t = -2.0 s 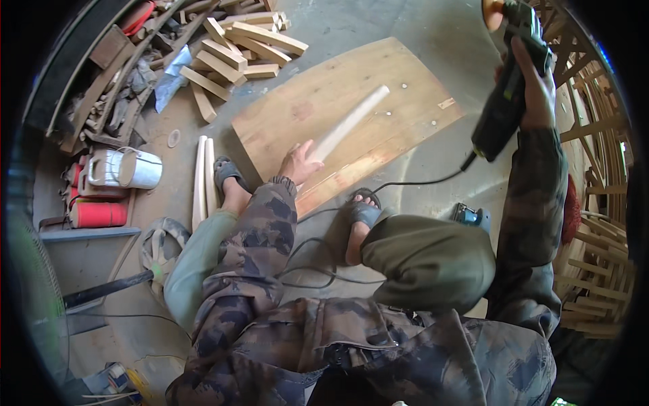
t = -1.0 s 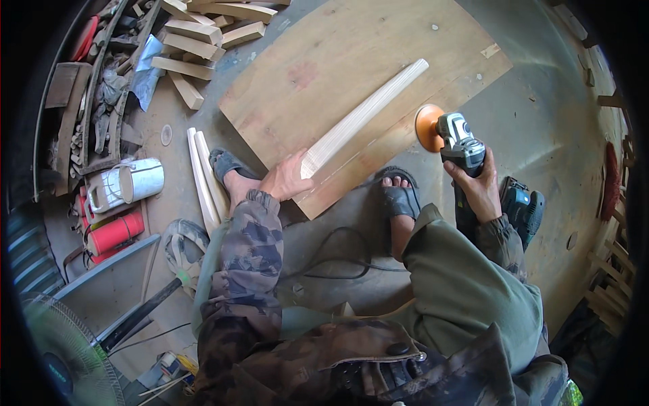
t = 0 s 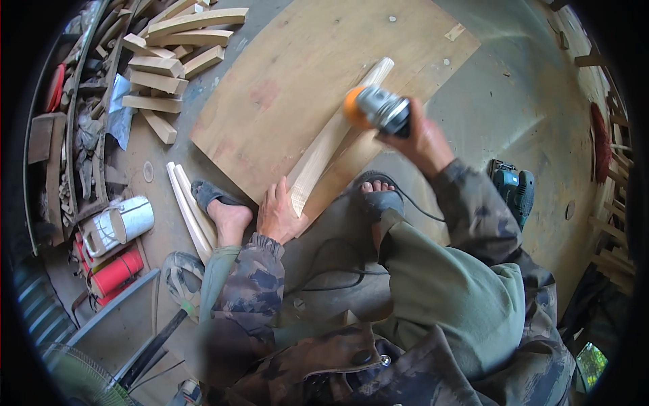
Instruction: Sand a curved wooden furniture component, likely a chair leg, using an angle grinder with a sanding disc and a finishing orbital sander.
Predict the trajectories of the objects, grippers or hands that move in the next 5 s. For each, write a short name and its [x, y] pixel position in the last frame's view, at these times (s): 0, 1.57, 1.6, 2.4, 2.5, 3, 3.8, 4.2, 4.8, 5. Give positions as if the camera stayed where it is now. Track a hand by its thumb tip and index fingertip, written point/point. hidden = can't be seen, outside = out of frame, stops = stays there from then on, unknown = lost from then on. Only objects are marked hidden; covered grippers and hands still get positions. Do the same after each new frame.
curved wooden chair leg: [331, 137] [336, 140] [338, 137] [330, 120] [327, 131] [326, 133] [338, 132] [331, 125] [326, 123] [327, 131]
angle grinder with orange sanding disc: [390, 115] [395, 80] [388, 91] [332, 150] [364, 113] [420, 105] [416, 76] [325, 155] [322, 151] [400, 86]
left hand: [298, 212]/[281, 177] [306, 215]/[287, 183] [306, 215]/[286, 183] [287, 208]/[281, 175] [286, 207]/[281, 176] [295, 201]/[277, 180] [298, 202]/[278, 179] [290, 202]/[278, 177] [283, 200]/[276, 178] [288, 198]/[283, 176]
right hand: [380, 139]/[400, 106] [386, 99]/[413, 78] [377, 114]/[403, 89] [340, 171]/[354, 133] [357, 135]/[378, 103] [400, 123]/[424, 98] [397, 94]/[426, 79] [333, 178]/[350, 142] [328, 171]/[344, 135] [387, 106]/[415, 87]

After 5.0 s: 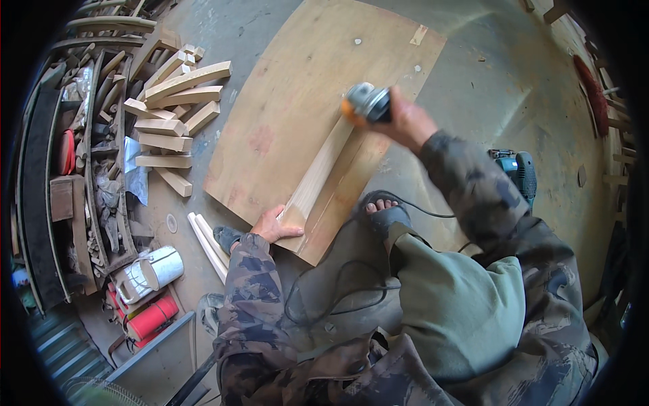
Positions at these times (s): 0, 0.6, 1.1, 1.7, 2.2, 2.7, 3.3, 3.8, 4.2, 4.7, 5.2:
curved wooden chair leg: [324, 162] [320, 160] [321, 172] [329, 163] [320, 171] [323, 157] [316, 169] [322, 176] [322, 172] [328, 168] [318, 172]
angle grinder with orange sanding disc: [375, 106] [359, 119] [367, 170] [386, 89] [345, 152] [326, 186] [397, 104] [377, 151] [330, 211] [385, 97] [356, 125]
left hand: [301, 231]/[293, 212] [305, 231]/[273, 207] [309, 243]/[283, 209] [307, 242]/[284, 209] [301, 244]/[284, 207] [300, 246]/[284, 207] [292, 248]/[291, 228] [308, 243]/[291, 232] [307, 242]/[295, 227] [306, 240]/[295, 227] [296, 239]/[293, 227]
right hand: [368, 128]/[390, 102] [356, 140]/[375, 112] [363, 195]/[378, 158] [372, 114]/[395, 91] [346, 175]/[358, 140] [333, 206]/[338, 167] [381, 118]/[404, 97] [367, 177]/[383, 140] [343, 234]/[347, 195] [373, 122]/[394, 97] [352, 150]/[367, 119]

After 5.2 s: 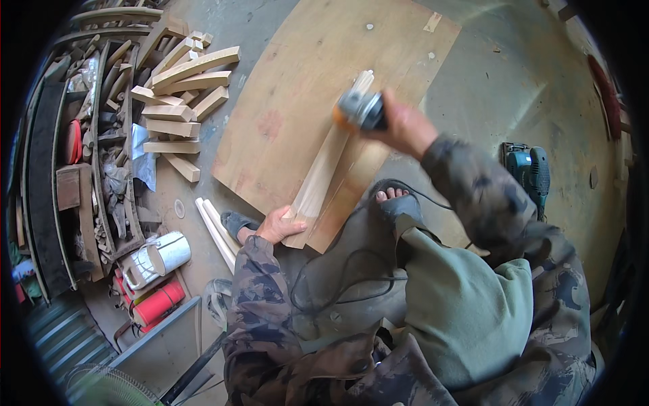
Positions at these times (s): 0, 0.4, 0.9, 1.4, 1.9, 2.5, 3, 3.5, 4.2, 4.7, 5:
curved wooden chair leg: [328, 158] [323, 148] [327, 151] [325, 166] [321, 169] [316, 171] [295, 161] [295, 161] [295, 161] [294, 150] [314, 156]
angle grinder with orange sanding disc: [367, 112] [332, 168] [412, 62] [350, 186] [365, 80] [364, 84] [413, 135] [432, 142] [458, 131] [490, 106] [501, 123]
left hand: [303, 226]/[301, 214] [295, 222]/[289, 211] [305, 225]/[284, 204] [312, 250]/[299, 225] [305, 250]/[297, 222] [290, 239]/[289, 222] [386, 179]/[385, 174] [411, 184]/[402, 194] [440, 196]/[422, 162] [292, 204]/[265, 187] [313, 211]/[290, 197]
right hand: [362, 137]/[379, 106] [340, 189]/[348, 153] [396, 77]/[425, 63] [356, 210]/[362, 168] [357, 105]/[377, 80] [357, 106]/[374, 81] [417, 94]/[404, 103] [432, 110]/[420, 111] [442, 122]/[445, 124] [480, 104]/[485, 109] [508, 152]/[526, 136]

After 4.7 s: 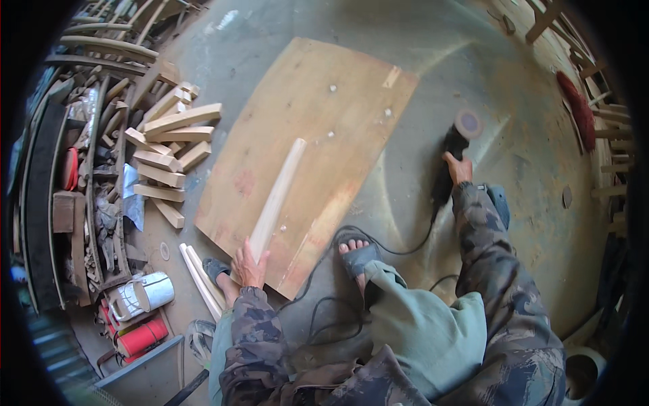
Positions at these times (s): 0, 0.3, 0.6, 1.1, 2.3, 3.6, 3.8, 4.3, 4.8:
curved wooden chair leg: [273, 206] [290, 213] [300, 215] [294, 228] [295, 259] stops
angle grinder with orange sanding disc: [451, 159] [453, 176] stops
teal orbital sander: [496, 204] [496, 204] [488, 229] [415, 227] [281, 222] [195, 334] [203, 327] [275, 225] [282, 231]
green pedestal fan: [187, 390] [187, 390] [187, 390] [187, 390] outside outside outside outside outside
left hand: [270, 255]/[246, 238] [290, 262]/[268, 249] [298, 262]/[274, 250] [299, 276]/[270, 259] [230, 371]/[227, 373] [216, 390]/[219, 394] [215, 388]/[219, 392] [234, 365]/[227, 373] [321, 333]/[309, 324]
right hand: [447, 156]/[453, 159] [472, 200]/[490, 182] [479, 228]/[495, 210] [441, 213]/[447, 184] [316, 184]/[310, 167] [292, 337]/[288, 338] [298, 330]/[294, 328] [321, 186]/[312, 173] [322, 196]/[310, 173]

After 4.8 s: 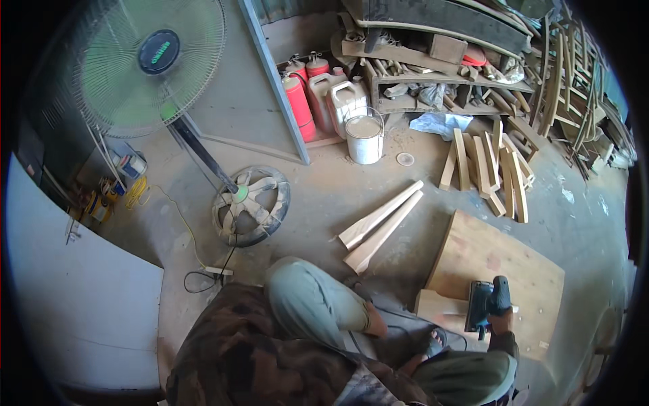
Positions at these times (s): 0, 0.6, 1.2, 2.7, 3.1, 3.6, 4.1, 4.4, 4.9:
teal orbital sander: [489, 303] [486, 284] [489, 303] [471, 299] [519, 301] [488, 298] [492, 295] [522, 305] [487, 295]
left hand: [343, 321]/[345, 306] [240, 259]/[235, 243] [411, 278]/[420, 261] [420, 308]/[435, 283] [414, 307]/[433, 282] [419, 306]/[436, 282] [416, 306]/[433, 279] [419, 303]/[436, 283] [423, 300]/[439, 282]
right hand: [489, 318]/[499, 304] [468, 333]/[481, 320] [485, 318]/[497, 310] [472, 319]/[491, 308] [521, 312]/[531, 311] [488, 315]/[503, 306] [493, 314]/[508, 308] [521, 313]/[532, 312] [481, 310]/[497, 302]

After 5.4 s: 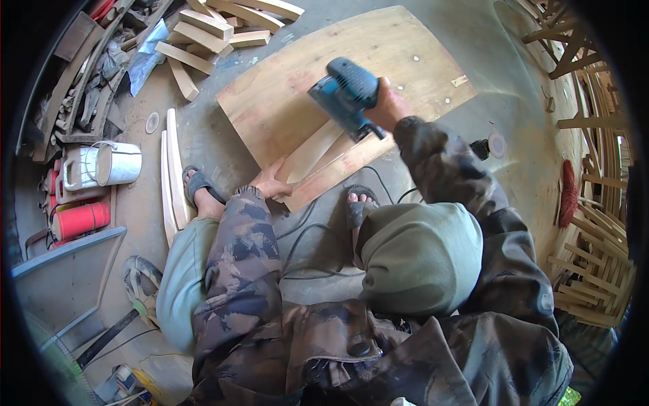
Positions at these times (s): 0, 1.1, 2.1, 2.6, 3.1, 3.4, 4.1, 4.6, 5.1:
curved wooden chair leg: [323, 139] [313, 149] [309, 143] [319, 135] [313, 133] [307, 140] [308, 136] [313, 144] [312, 152]
teal orbital sander: [346, 96] [311, 119] [311, 122] [354, 78] [356, 74] [312, 115] [351, 69] [329, 108] [315, 122]
left hand: [288, 193]/[282, 156] [285, 196]/[274, 157] [284, 188]/[280, 154] [284, 194]/[278, 155] [282, 188]/[276, 170] [279, 187]/[266, 173] [281, 190]/[269, 178] [294, 192]/[280, 177] [294, 195]/[280, 180]
right hand: [364, 109]/[373, 88] [335, 131]/[342, 108] [335, 137]/[342, 109] [368, 88]/[378, 70] [372, 82]/[381, 66] [326, 130]/[331, 106] [368, 77]/[377, 63] [354, 118]/[360, 95] [340, 133]/[347, 107]

